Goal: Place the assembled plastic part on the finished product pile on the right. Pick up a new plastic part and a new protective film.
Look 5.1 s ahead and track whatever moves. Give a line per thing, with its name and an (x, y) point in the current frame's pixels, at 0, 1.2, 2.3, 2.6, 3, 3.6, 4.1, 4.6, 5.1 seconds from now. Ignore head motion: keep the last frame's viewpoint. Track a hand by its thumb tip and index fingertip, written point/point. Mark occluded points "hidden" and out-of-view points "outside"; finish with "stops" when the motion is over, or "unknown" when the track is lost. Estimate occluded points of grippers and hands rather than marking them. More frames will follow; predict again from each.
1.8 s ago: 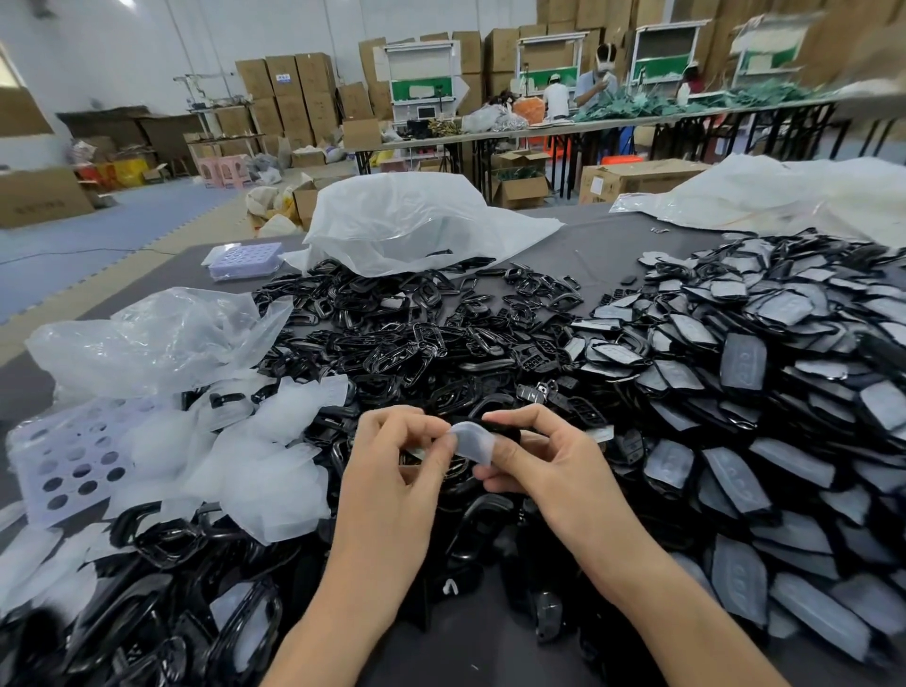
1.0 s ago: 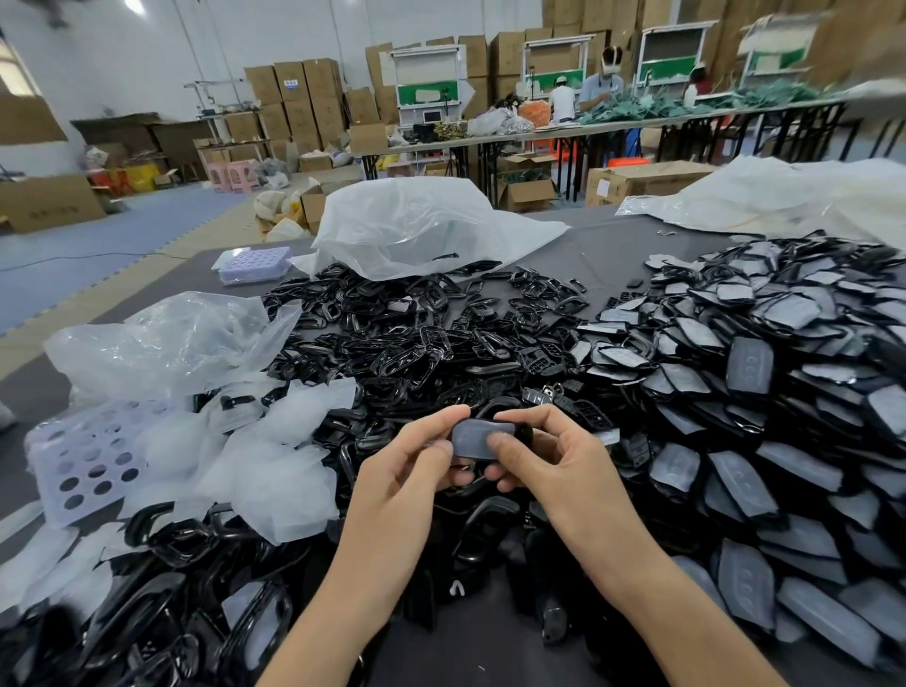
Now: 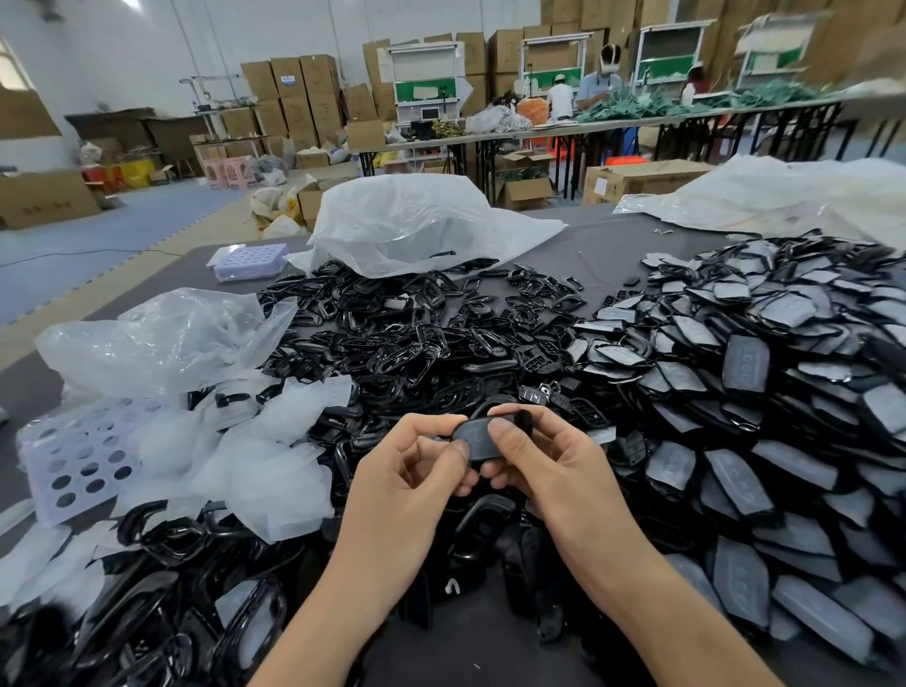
black key fob shell: (490, 436) (514, 456) (527, 453) (510, 469) (518, 468) (488, 453) (731, 282) hidden hidden
translucent protective film: (480, 439) (510, 452) (527, 453) (509, 469) (518, 469) (485, 453) (729, 281) hidden hidden
left hand: (463, 446)/(468, 433) (472, 457)/(500, 432) (501, 499)/(536, 465) (456, 473)/(487, 445) (469, 479)/(505, 459) (457, 444)/(471, 445) (483, 470)/(494, 443) (454, 476)/(442, 445) (493, 476)/(493, 440)
right hand: (491, 428)/(480, 422) (481, 451)/(489, 442) (505, 428)/(539, 441) (494, 440)/(519, 454) (498, 440)/(522, 450) (480, 438)/(472, 436) (711, 272)/(762, 253) (490, 466)/(482, 433) (492, 436)/(484, 428)

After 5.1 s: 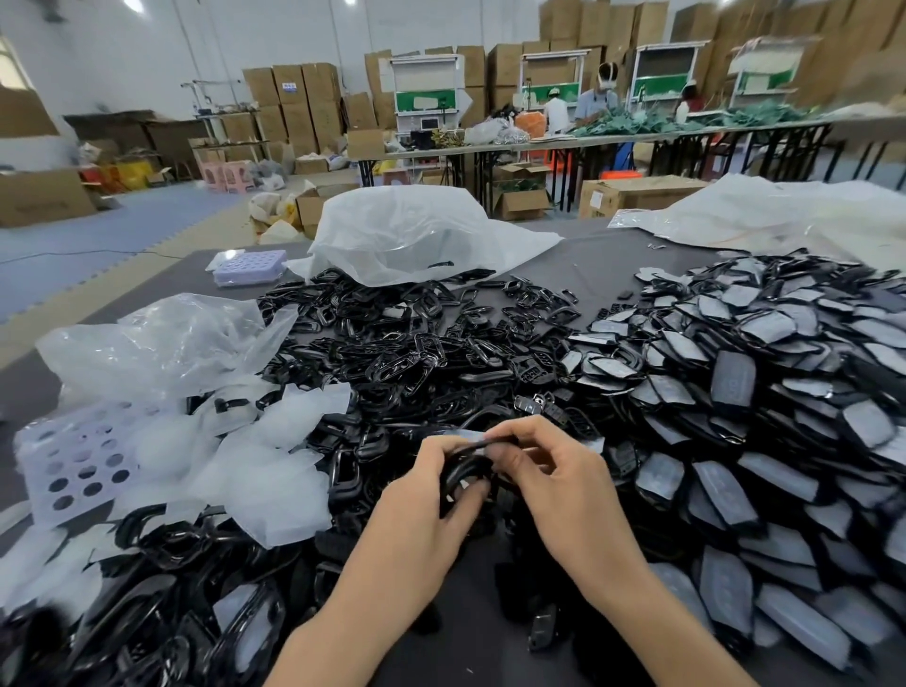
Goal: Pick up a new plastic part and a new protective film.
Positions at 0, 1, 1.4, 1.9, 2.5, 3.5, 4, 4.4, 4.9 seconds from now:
black key fob shell: (473, 463) (586, 414) (600, 415) (488, 449) (481, 453) (487, 451) (523, 427) (492, 445) (472, 452)
black button insert: hidden hidden (475, 443) (474, 447) (479, 454) (483, 451) (520, 427) (488, 445) hidden
translucent protective film: (424, 452) (424, 452) (424, 452) (424, 452) (424, 452) (458, 473) (483, 456) (479, 461) (466, 452)
left hand: (488, 484)/(489, 449) (501, 488)/(486, 483) (454, 442)/(477, 434) (469, 455)/(482, 452) (466, 455)/(474, 436) (441, 461)/(456, 471) (475, 469)/(499, 449) (454, 449)/(454, 448) (447, 445)/(460, 434)
right hand: (488, 444)/(481, 437) (579, 401)/(582, 382) (573, 410)/(584, 379) (495, 464)/(481, 422) (491, 450)/(479, 420) (493, 448)/(484, 430) (525, 432)/(520, 411) (490, 446)/(484, 423) (478, 449)/(467, 428)

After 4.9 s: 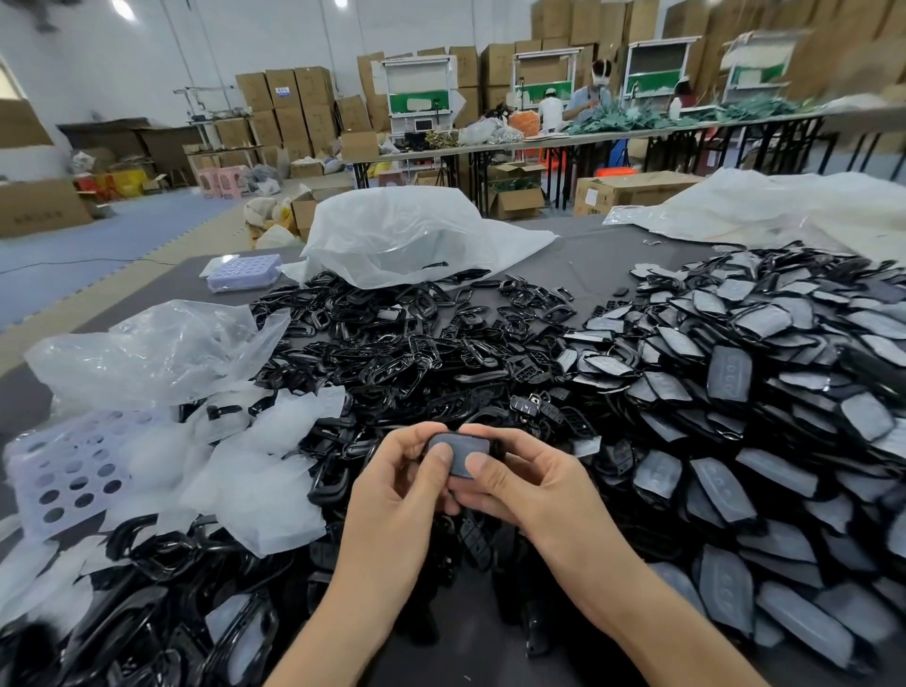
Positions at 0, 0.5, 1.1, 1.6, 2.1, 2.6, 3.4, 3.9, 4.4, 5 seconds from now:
black key fob shell: (464, 455) (483, 450) (504, 487) (524, 469) (529, 474) (504, 484) (690, 373) stops
translucent protective film: (459, 455) (476, 452) (505, 491) (524, 471) (529, 476) (504, 487) (690, 370) stops
black key fob shell: hidden hidden hidden hidden hidden hidden hidden (478, 454) (578, 417) (559, 425)
left hand: (441, 448)/(454, 436) (457, 457)/(466, 445) (475, 473)/(504, 444) (522, 530)/(559, 501) (497, 515)/(535, 471) (483, 469)/(490, 463) (365, 484)/(350, 468) (474, 481)/(467, 487) (457, 465)/(459, 429) (495, 514)/(488, 482)
right hand: (471, 451)/(460, 429) (495, 435)/(476, 430) (488, 466)/(499, 463) (505, 449)/(521, 454) (508, 445)/(533, 454) (481, 452)/(500, 467) (563, 401)/(583, 343) (482, 450)/(464, 441) (567, 411)/(570, 367) (568, 409)/(542, 402)

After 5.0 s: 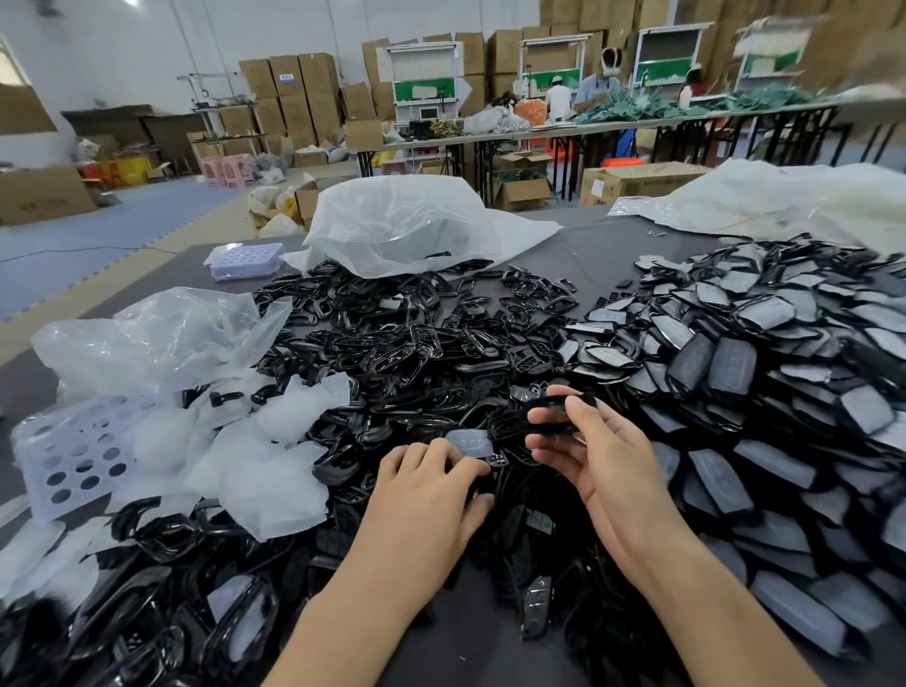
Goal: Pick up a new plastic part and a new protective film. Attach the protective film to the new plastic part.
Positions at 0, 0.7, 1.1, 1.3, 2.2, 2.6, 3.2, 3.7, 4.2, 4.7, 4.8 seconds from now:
black key fob shell: (558, 415) (505, 429) (494, 429) (478, 433) (532, 417) (531, 417) (486, 440) (501, 444) (500, 455) (497, 440) (498, 439)
black button insert: hidden (484, 438) (485, 433) (476, 436) (527, 417) (527, 417) hidden hidden hidden hidden hidden
translucent protective film: (469, 443) (469, 443) (469, 443) (469, 443) (469, 443) (490, 446) (468, 450) (493, 447) (494, 457) (486, 444) (487, 443)
left hand: (492, 502)/(486, 471) (462, 443)/(480, 431) (472, 440)/(480, 429) (456, 432)/(459, 420) (457, 438)/(454, 409) (474, 439)/(496, 437) (459, 437)/(456, 438) (469, 447)/(481, 430) (472, 451)/(483, 433) (468, 447)/(475, 434) (465, 445)/(475, 435)
right hand: (567, 399)/(541, 392) (516, 423)/(498, 402) (514, 426)/(497, 405) (496, 429)/(471, 408) (536, 409)/(527, 389) (534, 410)/(527, 390) (492, 435)/(474, 419) (498, 431)/(488, 426) (489, 448)/(490, 437) (499, 432)/(482, 420) (503, 428)/(480, 418)

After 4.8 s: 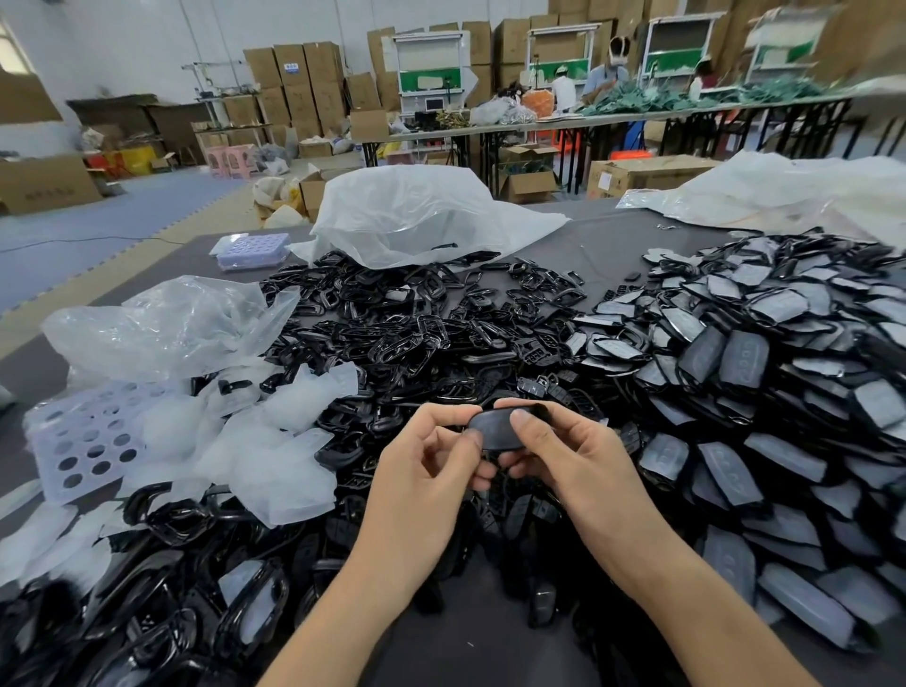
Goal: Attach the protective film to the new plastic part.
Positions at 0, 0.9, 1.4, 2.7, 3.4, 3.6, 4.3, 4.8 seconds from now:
black key fob shell: (507, 428) (530, 434) (517, 434) (513, 441) (543, 449) (546, 443) (505, 449) hidden
translucent protective film: (500, 429) (528, 434) (515, 432) (510, 441) (543, 453) (546, 446) (500, 447) hidden
left hand: (474, 433)/(484, 423) (476, 434)/(509, 422) (478, 456)/(513, 439) (489, 444)/(506, 440) (498, 470)/(530, 430) (541, 524)/(588, 497) (470, 440)/(481, 434) (521, 500)/(500, 432)
right hand: (512, 417)/(489, 407) (510, 412)/(531, 422) (510, 422)/(518, 424) (495, 433)/(494, 425) (521, 424)/(546, 433) (530, 419)/(560, 430) (494, 449)/(486, 426) (716, 280)/(784, 269)

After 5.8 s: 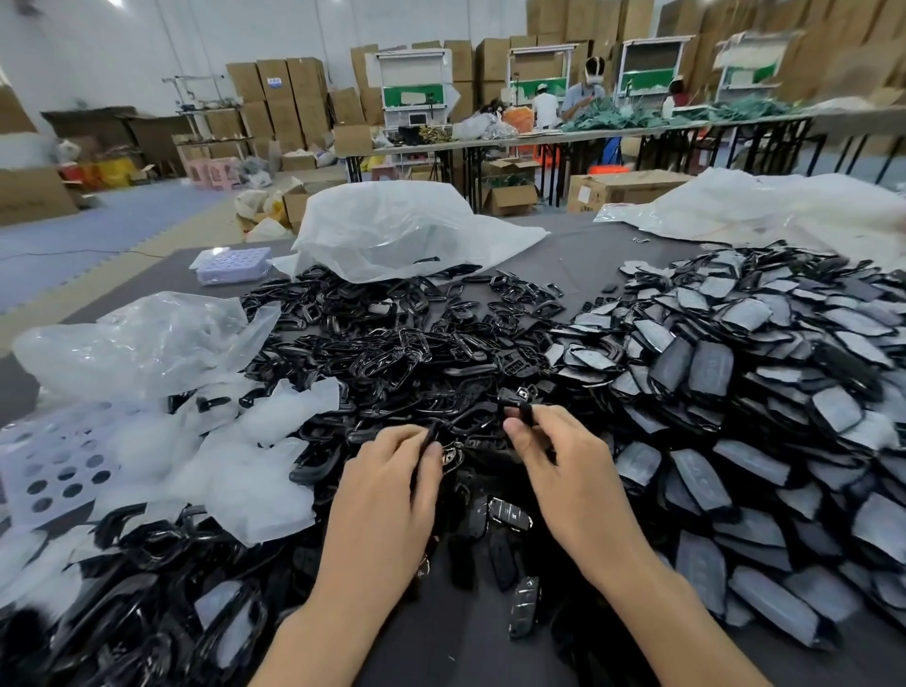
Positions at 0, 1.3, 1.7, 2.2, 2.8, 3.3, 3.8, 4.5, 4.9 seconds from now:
black key fob shell: (528, 422) (519, 460) (488, 451) (546, 424) (472, 449) (491, 436) (597, 378) (519, 419) (508, 412)
black button insert: (429, 438) (475, 440) (474, 451) (470, 447) (470, 449) (488, 436) (593, 376) (515, 419) (504, 412)
translucent protective film: hidden hidden hidden hidden (324, 393) (324, 393) (324, 393) (333, 398) (419, 420)
left hand: (438, 448)/(437, 444) (460, 450)/(479, 429) (463, 456)/(480, 445) (447, 446)/(467, 433) (455, 450)/(457, 430) (441, 446)/(443, 414) (529, 444)/(524, 415) (325, 398)/(320, 407) (401, 419)/(416, 394)
right hand: (511, 421)/(500, 417) (505, 431)/(479, 415) (491, 446)/(474, 423) (552, 395)/(530, 390) (490, 435)/(457, 424) (494, 433)/(480, 416) (610, 382)/(611, 372) (521, 416)/(518, 399) (521, 418)/(514, 404)

